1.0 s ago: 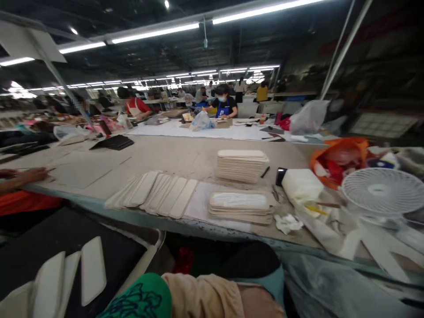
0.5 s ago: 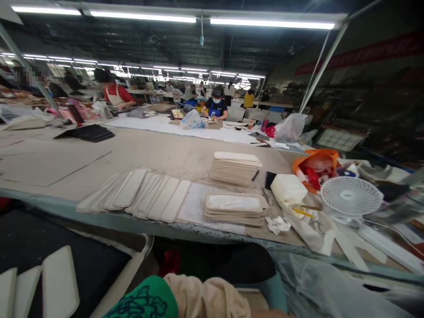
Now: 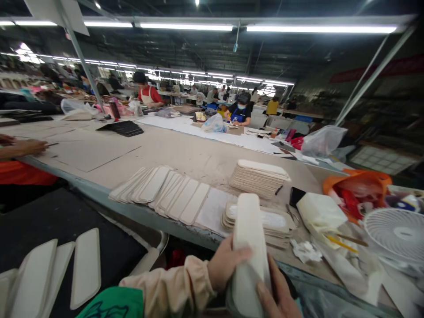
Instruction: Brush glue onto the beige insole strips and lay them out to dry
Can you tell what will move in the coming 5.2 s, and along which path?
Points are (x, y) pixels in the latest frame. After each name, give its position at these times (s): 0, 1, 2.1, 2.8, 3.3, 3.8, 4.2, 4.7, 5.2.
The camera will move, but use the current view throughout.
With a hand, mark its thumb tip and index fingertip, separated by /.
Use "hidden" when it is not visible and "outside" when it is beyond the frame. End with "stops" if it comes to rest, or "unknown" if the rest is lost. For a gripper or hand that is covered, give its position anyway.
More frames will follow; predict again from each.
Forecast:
bundle of white insole strips: (250, 252) (208, 187) (201, 187) stops
white insole strip: hidden hidden hidden (241, 247) (266, 215) (259, 213) (258, 213) (254, 214) (253, 214)
left hand: (253, 250)/(250, 238) (209, 193)/(203, 189) (191, 179)/(190, 182) (224, 236)/(218, 244) (222, 205)/(221, 206) (229, 210)/(224, 205) stops

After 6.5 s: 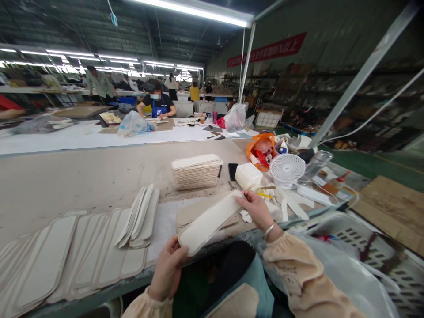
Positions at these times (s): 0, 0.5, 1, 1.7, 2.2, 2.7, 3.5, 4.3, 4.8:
white insole strip: (211, 222) (225, 236) (224, 242) (226, 246) (227, 250) (230, 245) (232, 245) (230, 249) (228, 254)
beige insole backing strip: (212, 223) (227, 239) (225, 246) (226, 251) (228, 255) (231, 249) (232, 248) (231, 253) (229, 258)
left hand: (189, 245)/(185, 238) (220, 268)/(225, 266) (220, 279)/(223, 273) (221, 306)/(223, 281) (222, 294)/(225, 282) (222, 297)/(217, 279) (217, 296)/(216, 279) (222, 300)/(223, 282) (224, 301)/(227, 294)
right hand: (236, 198)/(238, 197) (236, 198)/(234, 192) (234, 202)/(232, 196) (237, 206)/(237, 202) (240, 204)/(238, 201) (244, 206)/(240, 202) (242, 209)/(241, 204) (240, 210)/(239, 206) (233, 220)/(231, 212)

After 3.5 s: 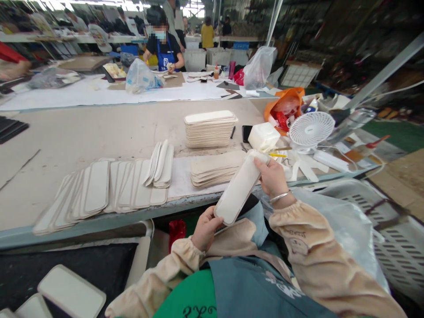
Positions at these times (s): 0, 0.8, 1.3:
left hand: (225, 218)/(224, 210) (229, 220)/(230, 212) (231, 221)/(232, 220)
right hand: (255, 158)/(254, 157) (253, 159)/(251, 158) (245, 167)/(243, 163)

